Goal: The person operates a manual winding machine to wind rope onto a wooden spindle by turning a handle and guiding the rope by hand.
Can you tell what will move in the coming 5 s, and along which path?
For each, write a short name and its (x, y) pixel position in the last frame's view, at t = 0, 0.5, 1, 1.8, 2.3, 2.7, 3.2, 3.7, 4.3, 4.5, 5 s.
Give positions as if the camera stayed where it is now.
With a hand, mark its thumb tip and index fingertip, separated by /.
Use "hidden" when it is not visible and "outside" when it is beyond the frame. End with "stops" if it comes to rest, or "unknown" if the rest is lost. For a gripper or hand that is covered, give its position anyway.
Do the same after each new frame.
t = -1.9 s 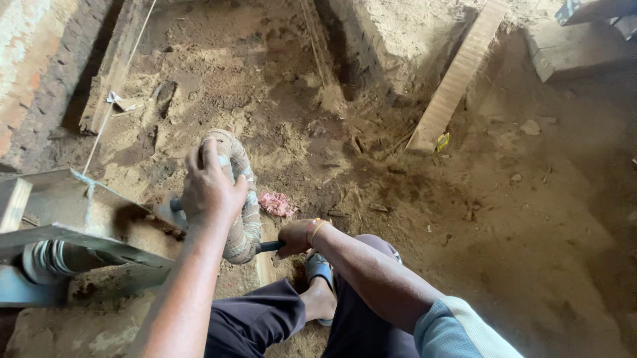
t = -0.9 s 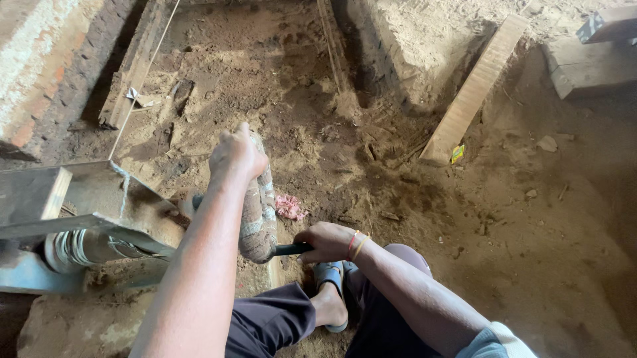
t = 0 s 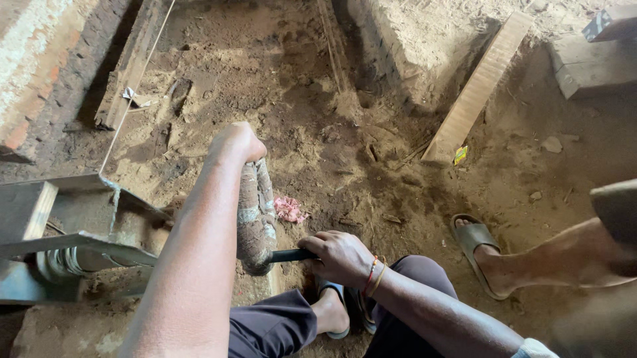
cloth-wrapped hand wheel with crank handle: (254, 207) (255, 206) (258, 199) (249, 205) (267, 185) (262, 190) (264, 182) (230, 204) (251, 211) (251, 196) (233, 193)
left hand: (255, 153)/(248, 145) (260, 152)/(253, 153) (241, 164)/(231, 157) (258, 270)/(255, 244) (251, 231)/(247, 230) (246, 236)/(262, 226) (253, 226)/(263, 219) (229, 264)/(219, 245) (274, 284)/(258, 246) (277, 271)/(261, 230) (243, 261)/(255, 229)
right hand: (310, 265)/(301, 245) (301, 262)/(307, 238) (301, 250)/(313, 232) (302, 207)/(313, 205) (322, 172)/(329, 172) (315, 134)/(321, 139) (316, 115)/(322, 120) (275, 130)/(287, 138) (293, 136)/(299, 151) (300, 120)/(304, 137) (264, 127)/(279, 132)

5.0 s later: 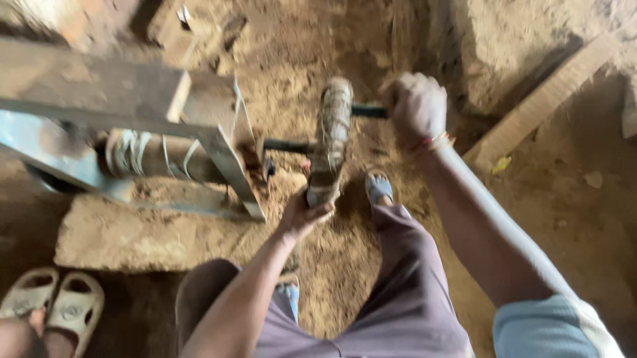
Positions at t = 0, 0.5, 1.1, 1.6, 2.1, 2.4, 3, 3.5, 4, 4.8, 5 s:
cloth-wrapped hand wheel with crank handle: (330, 142) (334, 148) (334, 154) (341, 153) (347, 152) (347, 151) (349, 145) (347, 146) (355, 142) stops
left hand: (328, 208)/(329, 184) (337, 201)/(332, 197) (333, 234)/(330, 211) (348, 230)/(342, 207) (352, 226)/(347, 196) (353, 224)/(348, 192) (358, 209)/(348, 188) (352, 212)/(345, 187) (348, 216)/(352, 179) (357, 211)/(353, 186) (356, 212)/(352, 187)
right hand: (386, 86)/(396, 95) (370, 87)/(384, 106) (368, 82)/(381, 99) (375, 82)/(383, 97) (378, 79)/(386, 95) (376, 79)/(384, 88) (374, 82)/(382, 92) (371, 81)/(386, 97) (384, 109)/(395, 104) (387, 102)/(395, 98) (386, 102)/(392, 97)

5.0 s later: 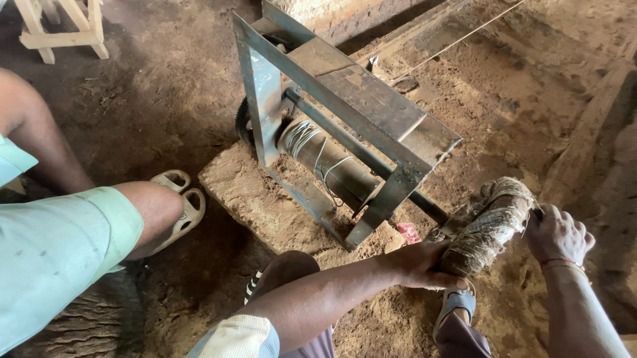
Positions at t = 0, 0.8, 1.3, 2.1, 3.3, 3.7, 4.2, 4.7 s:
cloth-wrapped hand wheel with crank handle: (485, 227) (475, 230) (472, 231) (481, 230) (474, 233) stops
left hand: (461, 289)/(460, 264) (481, 271)/(481, 256) (471, 286)/(463, 248) (486, 278)/(475, 227) (463, 285)/(458, 236) (466, 283)/(464, 244) (477, 270)/(464, 241) (481, 269)/(456, 243)
right hand: (530, 211)/(538, 210) (511, 215)/(515, 214) (503, 216)/(509, 218) (506, 230)/(506, 224) (493, 237)/(502, 224) (496, 243)/(502, 230) (482, 249)/(490, 235) (473, 248)/(484, 239)

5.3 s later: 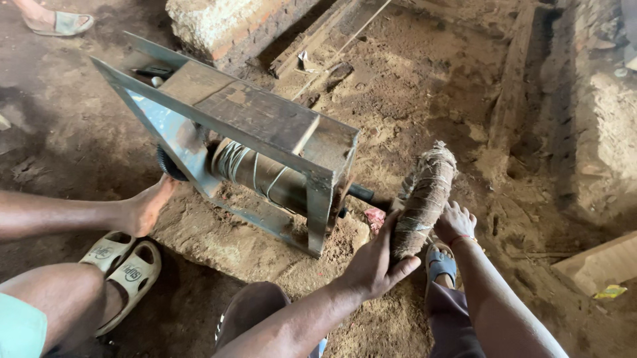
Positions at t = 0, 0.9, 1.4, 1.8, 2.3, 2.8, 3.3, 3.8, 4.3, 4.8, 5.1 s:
cloth-wrapped hand wheel with crank handle: (422, 204) (422, 199) (415, 206) (412, 210) (413, 210) (411, 212) (418, 210) (413, 209) stops
left hand: (417, 260)/(398, 210) (428, 235)/(399, 190) (446, 223)/(431, 167) (428, 205)/(433, 159) (437, 187)/(429, 151) (440, 189)/(429, 151) (443, 188)/(431, 155) (440, 183)/(430, 150) (443, 180)/(427, 154) (441, 175)/(430, 169) (437, 176)/(429, 177)
right hand: (430, 213)/(438, 203) (423, 229)/(429, 210) (417, 224)/(427, 209) (415, 228)/(426, 217) (409, 240)/(421, 225) (411, 237)/(422, 225) (415, 240)/(423, 229) (410, 242)/(418, 232) (411, 248)/(417, 238) (409, 249)/(416, 243) (408, 248)/(415, 243)

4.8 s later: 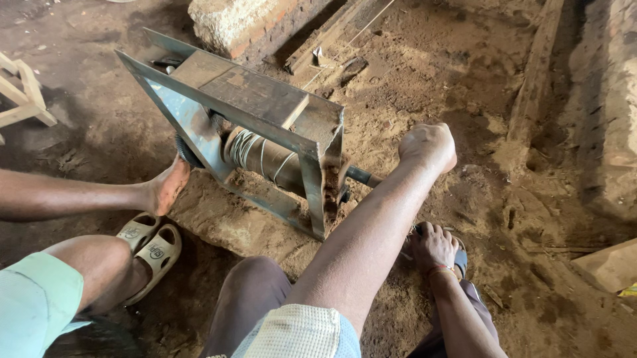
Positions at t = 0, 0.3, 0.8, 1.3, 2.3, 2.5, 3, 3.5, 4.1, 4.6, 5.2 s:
left hand: (437, 153)/(427, 149) (434, 155)/(426, 157) (417, 185)/(426, 145) (421, 184)/(424, 138) (433, 166)/(427, 131) (433, 168)/(428, 132) (438, 162)/(431, 129) (375, 190)/(386, 174) (397, 272)/(403, 239) (399, 269)/(402, 236) (405, 260)/(405, 231)
right hand: (414, 233)/(421, 228) (412, 231)/(420, 228) (408, 229)/(418, 227) (411, 235)/(420, 228) (407, 241)/(417, 238) (406, 243)/(417, 238) (383, 215)/(435, 185) (378, 214)/(434, 190) (396, 207)/(456, 183) (399, 165)/(417, 138) (415, 150)/(422, 133)

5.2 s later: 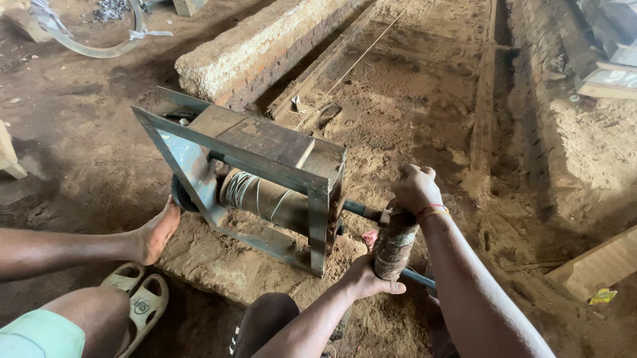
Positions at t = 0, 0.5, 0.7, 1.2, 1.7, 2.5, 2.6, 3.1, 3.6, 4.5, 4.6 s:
left hand: (402, 292)/(396, 262) (405, 286)/(398, 259) (408, 285)/(399, 260) (398, 291)/(400, 271) (402, 288)/(402, 270) (409, 283)/(407, 262) (401, 265)/(408, 257) (408, 274)/(413, 263) (411, 279)/(409, 257) (420, 268)/(413, 263) (418, 268)/(411, 260)

